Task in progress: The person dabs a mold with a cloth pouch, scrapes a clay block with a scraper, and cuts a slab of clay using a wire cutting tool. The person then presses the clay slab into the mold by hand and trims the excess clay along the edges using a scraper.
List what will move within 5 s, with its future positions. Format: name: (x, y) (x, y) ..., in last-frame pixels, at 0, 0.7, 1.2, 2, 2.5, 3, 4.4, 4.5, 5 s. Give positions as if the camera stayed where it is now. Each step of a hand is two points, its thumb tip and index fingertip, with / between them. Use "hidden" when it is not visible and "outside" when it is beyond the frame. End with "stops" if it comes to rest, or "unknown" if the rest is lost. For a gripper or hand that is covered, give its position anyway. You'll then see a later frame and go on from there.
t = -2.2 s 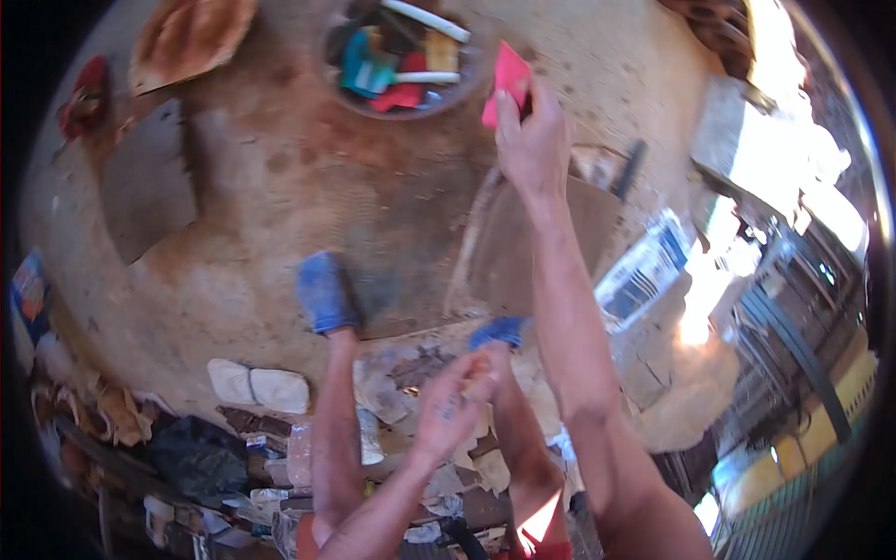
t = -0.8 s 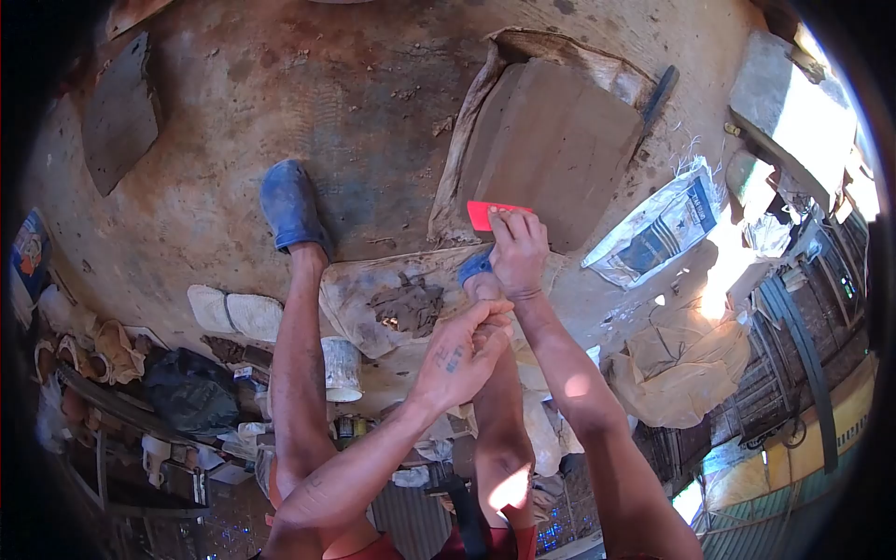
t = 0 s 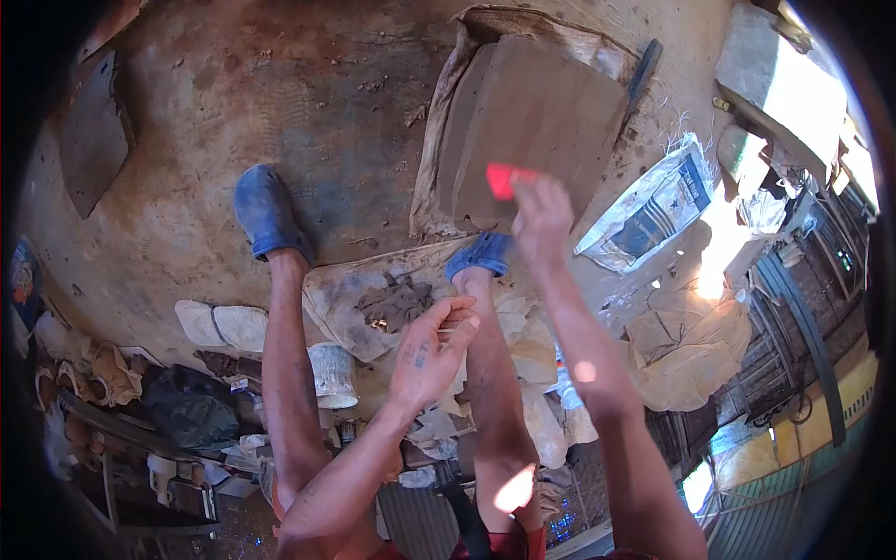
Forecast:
pink plastic scraper: (508, 181) (528, 218) (569, 123) (587, 134) (545, 228) (562, 227) (562, 50) (512, 45) (409, 260)
left hand: (474, 321)/(470, 305) (488, 327)/(483, 309) (495, 324)/(487, 310) (500, 311)/(492, 298) (486, 311)/(479, 298) (471, 321)/(463, 305) (462, 321)/(459, 304) (463, 327)/(460, 310) (437, 301)/(436, 287)
right hand: (524, 202)/(517, 180) (540, 237)/(533, 219) (600, 155)/(593, 133) (617, 154)/(609, 134) (556, 249)/(555, 229) (559, 241)/(564, 227) (563, 60)/(564, 63) (532, 74)/(523, 66) (435, 290)/(432, 261)

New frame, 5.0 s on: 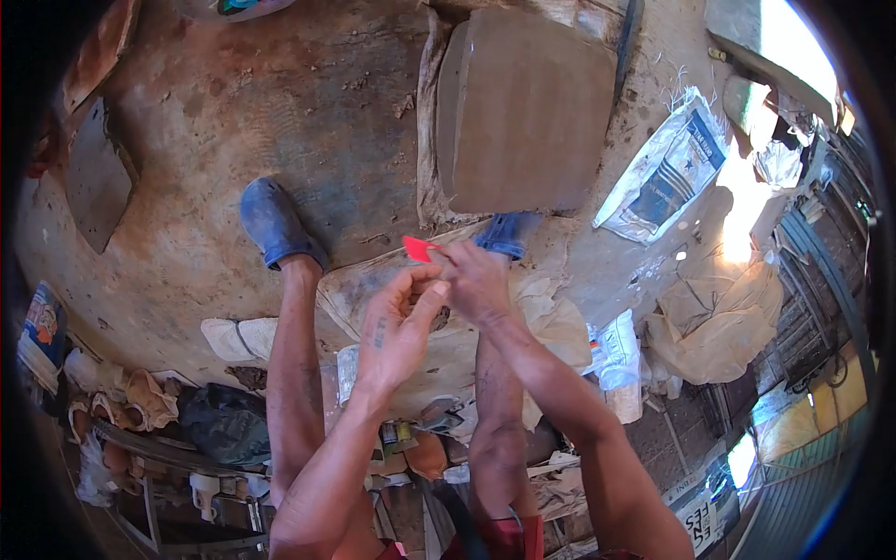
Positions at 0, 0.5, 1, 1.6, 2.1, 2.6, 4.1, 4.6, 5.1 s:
pink plastic scraper: (420, 251) (351, 163) stops
long dark bow wire cutter: (624, 49) (624, 49) (732, 187) (801, 273) (837, 216) hidden outside outside outside
left hand: (441, 285)/(440, 272) (471, 294)/(464, 286) (702, 152)/(682, 133) (752, 191)/(740, 197) (759, 165)/(748, 180) (744, 273)/(712, 241) (364, 29)/outside (378, 39)/(399, 9) (382, 36)/(404, 9)
right hand: (447, 278)/(439, 248) (589, 172)/(603, 163) (640, 276)/(641, 260) (649, 344)/(668, 340) (642, 341)/(648, 332) (743, 250)/(737, 258) (632, 76)/(618, 43) (639, 82)/(624, 54) (634, 91)/(623, 62)

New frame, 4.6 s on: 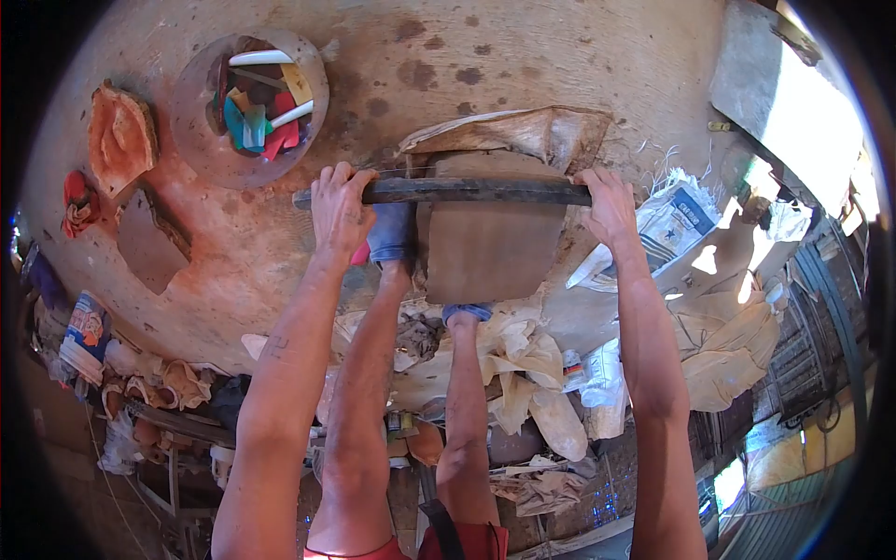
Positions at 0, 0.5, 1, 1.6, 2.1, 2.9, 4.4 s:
long dark bow wire cutter: (462, 189) (464, 192) (466, 188) (471, 261) (464, 308) (600, 238) hidden
rectangular clay slab: hidden hidden hidden hidden (490, 240) (490, 240) (517, 284)
left hand: (361, 205)/(374, 176) (363, 207)/(378, 179) (368, 201)/(377, 178) (390, 268)/(399, 250) (401, 319)/(405, 302) (426, 325)/(395, 308) (477, 345)/(499, 316)
right hand: (589, 210)/(580, 181) (585, 214)/(580, 186) (590, 206)/(587, 189) (570, 271)/(570, 258) (541, 318)/(545, 303) (544, 330)/(555, 323) (522, 326)/(549, 324)

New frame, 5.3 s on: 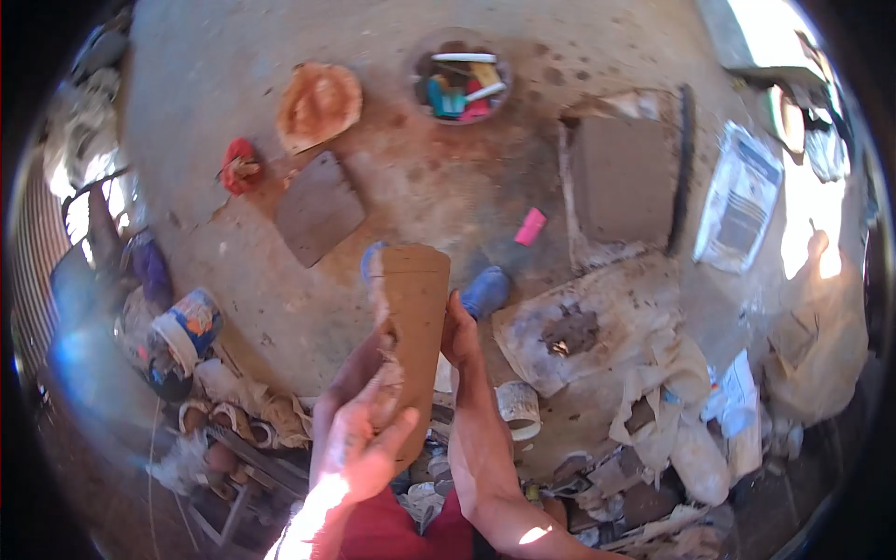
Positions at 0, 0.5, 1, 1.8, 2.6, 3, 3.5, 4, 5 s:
rectangular clay slab: (412, 343) (311, 221) (307, 108) (313, 108) stops
rectangular clay slab: (319, 209) (319, 209) (319, 209) (319, 209) (319, 209) (333, 225) (331, 222) (367, 257) (358, 269)
terracotta mold: (291, 178) (291, 178) (291, 178) (291, 178) (291, 178) (296, 181) (301, 185) (345, 218) (351, 213)
left hand: (404, 413)/(392, 357) (261, 247)/(267, 224) (267, 126)/(276, 120) (283, 128)/(267, 124) (280, 248)/(270, 249) (284, 234)/(291, 228) (297, 237)/(300, 230) (335, 272)/(318, 253) (328, 273)/(311, 258)
right hand: (459, 289)/(424, 291) (351, 192)/(363, 162) (326, 78)/(336, 56) (337, 86)/(354, 68) (344, 198)/(355, 169) (329, 198)/(335, 175) (346, 212)/(354, 182) (389, 265)/(396, 241) (374, 258)/(377, 239)

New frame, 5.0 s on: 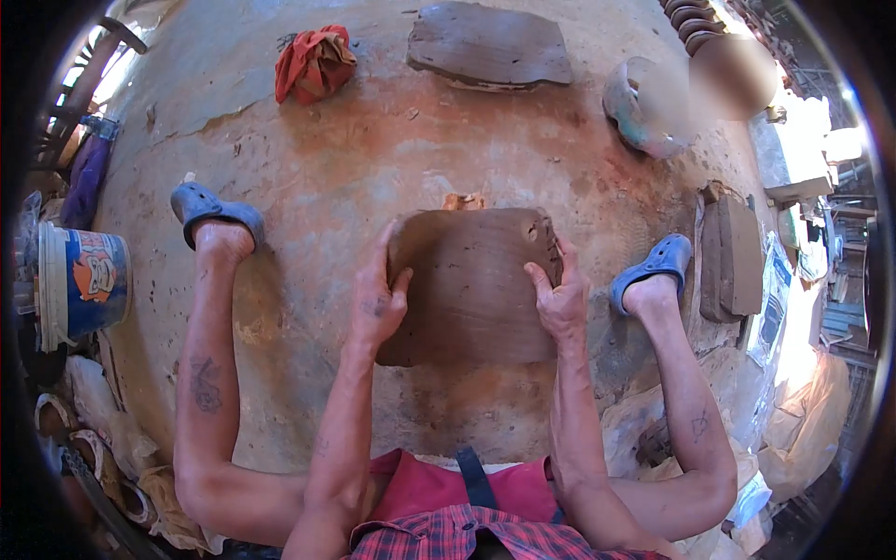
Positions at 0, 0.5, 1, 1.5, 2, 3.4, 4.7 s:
left hand: (405, 272)/(390, 224) (400, 284)/(374, 242) (408, 295)/(383, 239) (408, 293)/(389, 239) (401, 289)/(379, 237) (344, 285)/(347, 251) (439, 243)/(448, 220)
right hand: (529, 267)/(551, 234) (538, 276)/(567, 241) (453, 298)/(478, 220) (447, 282)/(458, 201) (454, 203)/(468, 155) (400, 282)/(425, 243) (485, 286)/(519, 229)

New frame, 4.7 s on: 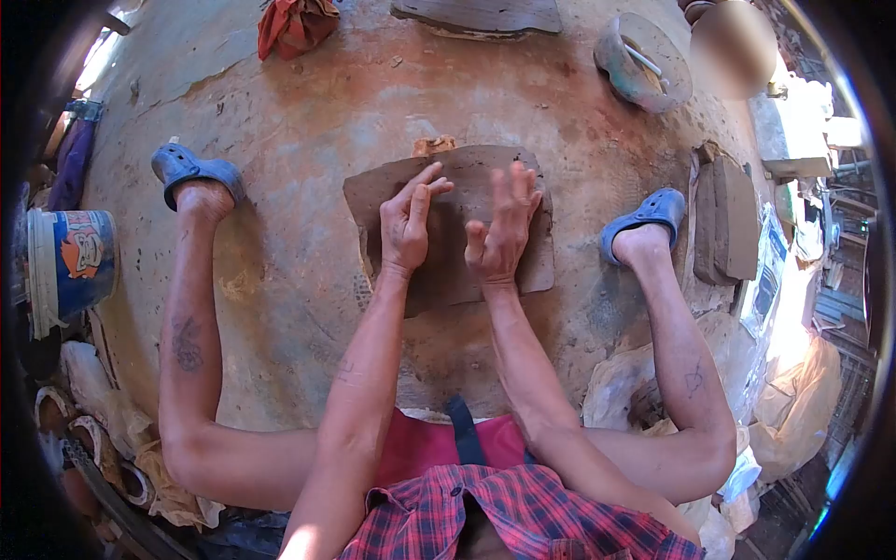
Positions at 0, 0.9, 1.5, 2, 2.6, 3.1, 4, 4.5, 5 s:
rectangular clay slab: (455, 228) (439, 227) (435, 223) (439, 226) (440, 233) (449, 232) (426, 239) stops
terracotta mold: (434, 146) (434, 146) (434, 146) (434, 146) (434, 146) (434, 146) hidden hidden (391, 233)
left hand: (419, 179)/(429, 158) (400, 213)/(401, 196) (389, 217)/(375, 196) (390, 208)/(378, 185) (392, 234)/(388, 204) (414, 221)/(397, 201) (335, 241)/(332, 218) (320, 241)/(328, 208) (321, 216)/(351, 183)
right hand: (466, 220)/(503, 165) (487, 152)/(438, 165) (442, 161)/(420, 172) (505, 201)/(499, 165) (501, 209)/(512, 174) (463, 209)/(488, 183) (373, 150)/(397, 86) (349, 186)/(357, 126) (403, 262)/(312, 213)

